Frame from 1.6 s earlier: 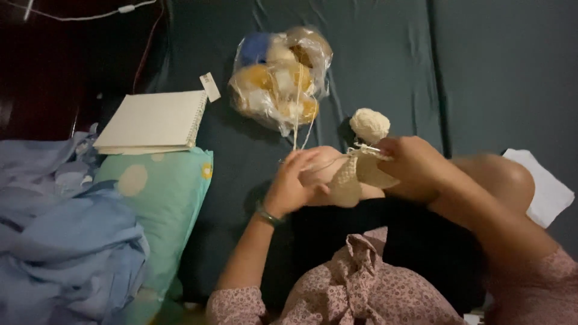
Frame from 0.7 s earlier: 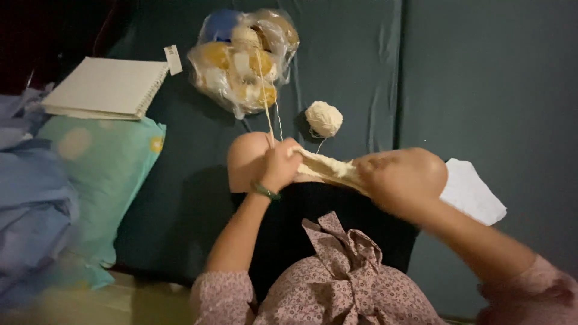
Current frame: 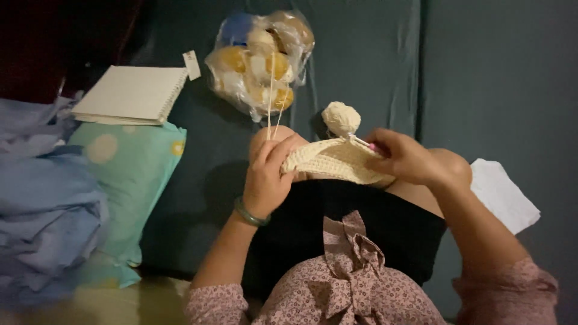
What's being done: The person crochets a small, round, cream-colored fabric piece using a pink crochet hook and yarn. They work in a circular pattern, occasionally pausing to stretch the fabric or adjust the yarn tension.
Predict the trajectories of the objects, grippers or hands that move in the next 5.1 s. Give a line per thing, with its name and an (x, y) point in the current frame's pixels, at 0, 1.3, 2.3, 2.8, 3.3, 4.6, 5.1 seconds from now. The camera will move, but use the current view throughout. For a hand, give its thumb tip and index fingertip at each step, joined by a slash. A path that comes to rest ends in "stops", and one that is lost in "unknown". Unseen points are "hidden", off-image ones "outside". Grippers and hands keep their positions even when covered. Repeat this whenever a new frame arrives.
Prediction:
cream crocheted fabric piece: (332, 161) (345, 258) hidden hidden hidden (363, 190) (386, 175)
pink crochet hook: (369, 145) (358, 225) hidden hidden hidden (390, 187) hidden
cream yarn ball: (340, 118) (340, 118) (319, 106) (293, 116) (287, 114) (303, 113) (303, 113)
left hand: (296, 166)/(296, 137) (250, 185)/(267, 180) (215, 99)/(220, 97) (111, 87)/(120, 81) (24, 116)/(23, 100) (184, 94)/(179, 54) unknown
right hand: (369, 164)/(366, 147) (373, 239)/(346, 225) unknown

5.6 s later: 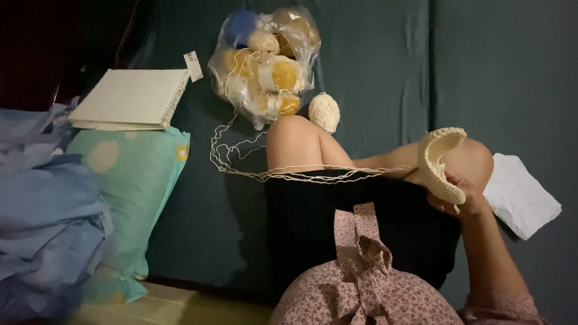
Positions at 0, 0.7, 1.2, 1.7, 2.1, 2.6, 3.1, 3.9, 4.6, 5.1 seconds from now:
cream crocheted fabric piece: (438, 164) (385, 220) (379, 230) (359, 200) (373, 208) stops
left hand: (41, 290)/(34, 287) (367, 160)/(382, 163) (345, 135)/(338, 135) (355, 129)/(359, 118) (392, 135)/(400, 111) (367, 129)/(376, 116) (377, 137)/(384, 128) (396, 130)/(402, 118) (425, 102)/(460, 87) (397, 99)/(433, 91)
right hand: (446, 190)/(432, 172) (395, 213)/(396, 208) (392, 217)/(394, 214) (369, 190)/(377, 154) (328, 210)/(338, 159) (366, 184)/(368, 160) (356, 151)/(348, 154) (342, 162)/(352, 151) (336, 185)/(337, 156) (325, 199)/(290, 187)

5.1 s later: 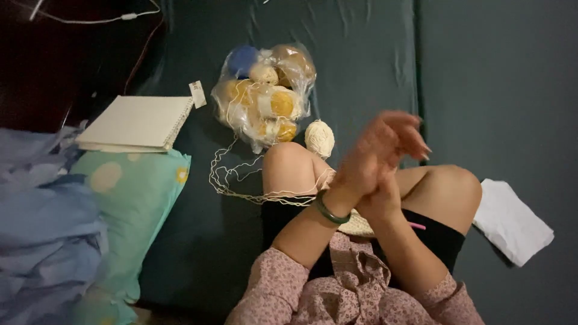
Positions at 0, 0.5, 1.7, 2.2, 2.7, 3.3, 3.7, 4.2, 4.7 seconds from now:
cream crocheted fabric piece: (358, 226) (358, 226) (358, 226) (358, 226) (358, 226) (368, 231) (372, 244) (373, 255) (360, 243)
pink crochet hook: (411, 225) (411, 225) (411, 225) (411, 225) (405, 228) (400, 230) (397, 231) (399, 234) (383, 222)
left hand: (384, 127)/(416, 121) (365, 259)/(390, 261) (367, 242)/(371, 247) outside (365, 266)/(372, 245) (357, 211)/(369, 203) (389, 217)/(404, 213) (365, 255)/(363, 237) (356, 231)/(362, 223)
right hand: (320, 219)/(287, 207) (372, 231)/(329, 252) (337, 278)/(341, 222) (213, 319)/(173, 242) (432, 269)/(386, 259) (380, 229)/(384, 224) (399, 238)/(394, 233) (390, 240)/(397, 241) (383, 226)/(372, 210)

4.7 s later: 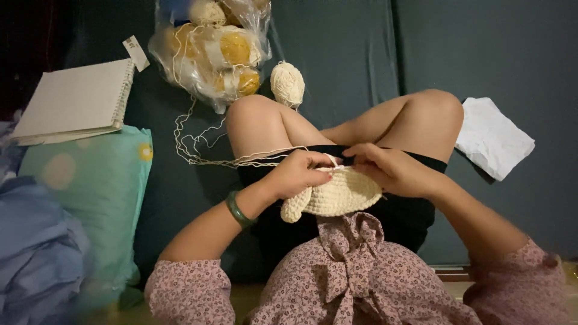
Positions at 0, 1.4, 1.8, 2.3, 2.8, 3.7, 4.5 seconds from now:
cream crocheted fabric piece: (336, 192) (351, 130) (355, 134) (335, 165) (342, 173) (344, 167) (325, 195)
pink crochet hook: (361, 163) (352, 132) (358, 131) (361, 150) (369, 149) (373, 141) (378, 162)
left hand: (333, 179)/(339, 169) (336, 135)/(338, 127) (343, 140)/(338, 113) (337, 154)/(342, 148) (343, 163)/(352, 150) (347, 156)/(346, 147) (332, 188)/(349, 177)
right hand: (360, 168)/(347, 154) (357, 147)/(343, 132) (357, 133)/(353, 133) (373, 155)/(353, 147) (378, 159)/(360, 147) (374, 149)/(374, 133) (387, 163)/(383, 167)

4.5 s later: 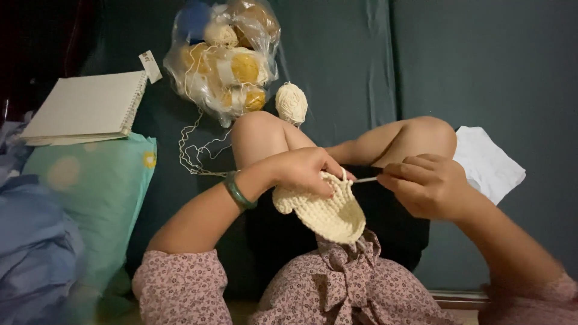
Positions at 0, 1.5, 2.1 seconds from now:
cream crocheted fabric piece: (325, 208) (353, 199) (346, 211)
left hand: (332, 200)/(349, 191) (344, 188)/(349, 176) (343, 194)/(358, 130)
right hand: (386, 180)/(381, 183) (377, 177)/(374, 149) (373, 193)/(356, 172)

